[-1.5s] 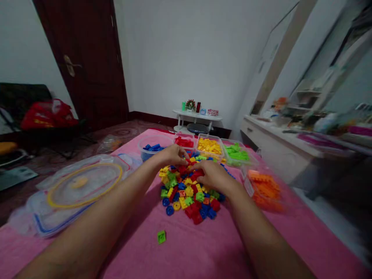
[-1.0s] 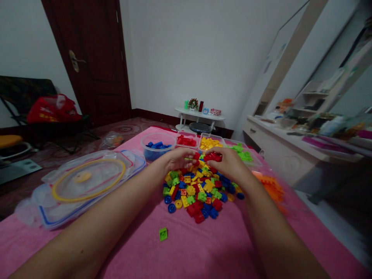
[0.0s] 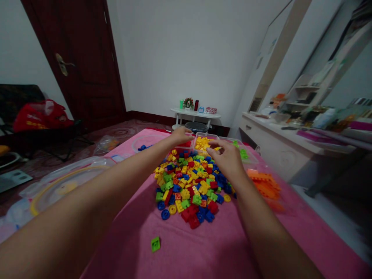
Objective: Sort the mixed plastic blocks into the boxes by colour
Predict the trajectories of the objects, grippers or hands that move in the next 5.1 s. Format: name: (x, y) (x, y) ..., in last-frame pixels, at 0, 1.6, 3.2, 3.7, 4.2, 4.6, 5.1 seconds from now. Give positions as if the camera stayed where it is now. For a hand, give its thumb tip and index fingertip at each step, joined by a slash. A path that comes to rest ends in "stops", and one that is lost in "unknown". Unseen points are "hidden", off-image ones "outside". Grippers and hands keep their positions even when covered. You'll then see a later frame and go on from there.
handful of red blocks: hidden (207, 158) (195, 156) (184, 142) hidden hidden hidden
handful of green blocks: hidden hidden hidden hidden hidden (191, 168) (207, 157)
left hand: (194, 138)/(192, 135) (193, 168)/(195, 163) (198, 150)/(200, 147) (185, 140)/(187, 135) (173, 188)/(174, 179) (179, 184)/(181, 178) (206, 149)/(200, 148)
right hand: (208, 148)/(208, 144) (206, 145)/(204, 148) (234, 132)/(214, 140) (200, 158)/(199, 158) (190, 170)/(186, 163) (191, 171)/(188, 165) (210, 145)/(205, 150)

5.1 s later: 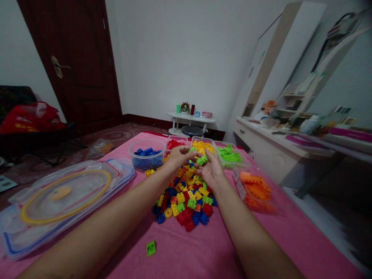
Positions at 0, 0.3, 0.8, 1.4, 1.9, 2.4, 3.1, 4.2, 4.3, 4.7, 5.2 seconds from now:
handful of green blocks: (202, 160) (200, 162) (227, 148) hidden hidden hidden hidden hidden hidden hidden hidden
handful of red blocks: hidden hidden hidden hidden hidden (210, 184) (206, 163) hidden hidden hidden hidden
left hand: (200, 152)/(195, 151) (200, 154)/(199, 150) (187, 157)/(190, 159) (188, 162)/(190, 163) (187, 161)/(189, 164) (188, 163)/(189, 166) (198, 165)/(201, 162) (188, 153)/(189, 157) (188, 153)/(189, 156) (188, 153)/(188, 156) (188, 153)/(191, 159)
right hand: (204, 149)/(199, 154) (205, 151)/(198, 154) (228, 142)/(227, 143) (210, 155)/(210, 152) (209, 174)/(207, 169) (212, 193)/(208, 182) (203, 169)/(202, 161) (187, 189)/(187, 179) (189, 190)/(187, 177) (181, 217)/(173, 219) (194, 198)/(189, 194)

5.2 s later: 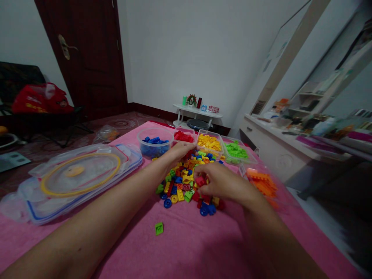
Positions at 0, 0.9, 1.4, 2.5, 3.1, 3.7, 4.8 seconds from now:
handful of blue blocks: hidden hidden hidden (219, 177) (221, 180) (208, 164) hidden
left hand: (198, 144)/(200, 150) (200, 145)/(212, 161) (207, 151)/(209, 157) (217, 170)/(217, 170) (210, 217)/(217, 212) (211, 158)/(212, 162) (179, 145)/(179, 142)
right hand: (202, 187)/(197, 184) (206, 150)/(208, 146) (210, 147)/(211, 144) (224, 183)/(218, 174) (227, 190)/(221, 183) (215, 160)/(220, 156) (201, 168)/(195, 165)

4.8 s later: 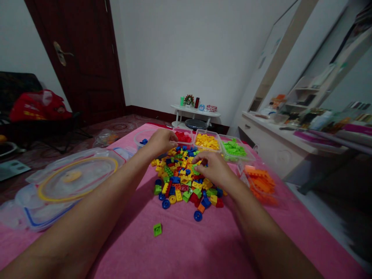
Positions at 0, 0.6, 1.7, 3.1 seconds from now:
left hand: (176, 145)/(177, 142) (181, 159)/(185, 158) (193, 145)/(196, 153) (191, 146)/(194, 145)
right hand: (198, 167)/(193, 165) (192, 179)/(184, 177) (204, 172)/(203, 165) (204, 195)/(198, 191)

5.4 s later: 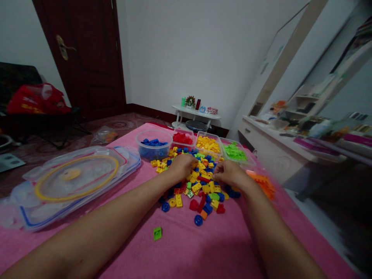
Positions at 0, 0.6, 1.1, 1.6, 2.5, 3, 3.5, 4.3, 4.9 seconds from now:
pile of mixed plastic blocks: (198, 184) (198, 184) (198, 184) (198, 184) (198, 187) (194, 185) (190, 187) (186, 185) (181, 188)
handful of yellow blocks: hidden (201, 160) (199, 167) (206, 137) hidden hidden hidden hidden hidden
left hand: (192, 167)/(199, 164) (199, 157)/(201, 155) (205, 159)/(208, 163) (213, 126)/(214, 130) (206, 158)/(204, 159) (192, 151)/(190, 157) (180, 156)/(185, 153) (175, 147)/(183, 146) (165, 133)/(174, 130)
right hand: (216, 175)/(215, 176) (206, 166)/(203, 165) (219, 147)/(217, 146) (235, 145)/(231, 144) (208, 166)/(209, 159) (213, 159)/(208, 159) (198, 158)/(191, 152) (192, 152)/(183, 150) (178, 154)/(175, 153)

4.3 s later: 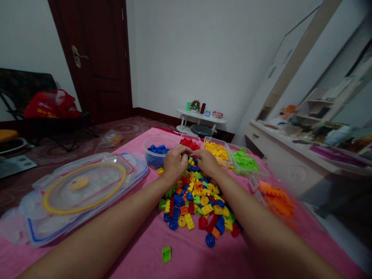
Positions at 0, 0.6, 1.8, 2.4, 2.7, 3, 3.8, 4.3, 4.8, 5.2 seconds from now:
pile of mixed plastic blocks: (196, 198) (190, 200) (205, 193) (206, 194) (199, 197) (209, 200) (203, 203) (207, 206) stops
left hand: (184, 155)/(193, 155) (174, 141)/(184, 138) (169, 136)/(177, 133) (178, 144)/(186, 143) (190, 161)/(198, 162) (199, 172)/(205, 173) (197, 169)/(204, 161) (200, 170)/(205, 169) (194, 175)/(198, 175) (196, 168)/(200, 169)
right hand: (201, 160)/(191, 157) (186, 162)/(183, 161) (162, 185)/(164, 180) (167, 218)/(159, 206) (207, 183)/(204, 171) (233, 192)/(236, 181) (206, 173)/(201, 168) (214, 178)/(212, 176) (222, 196)/(216, 185) (223, 191)/(219, 184)

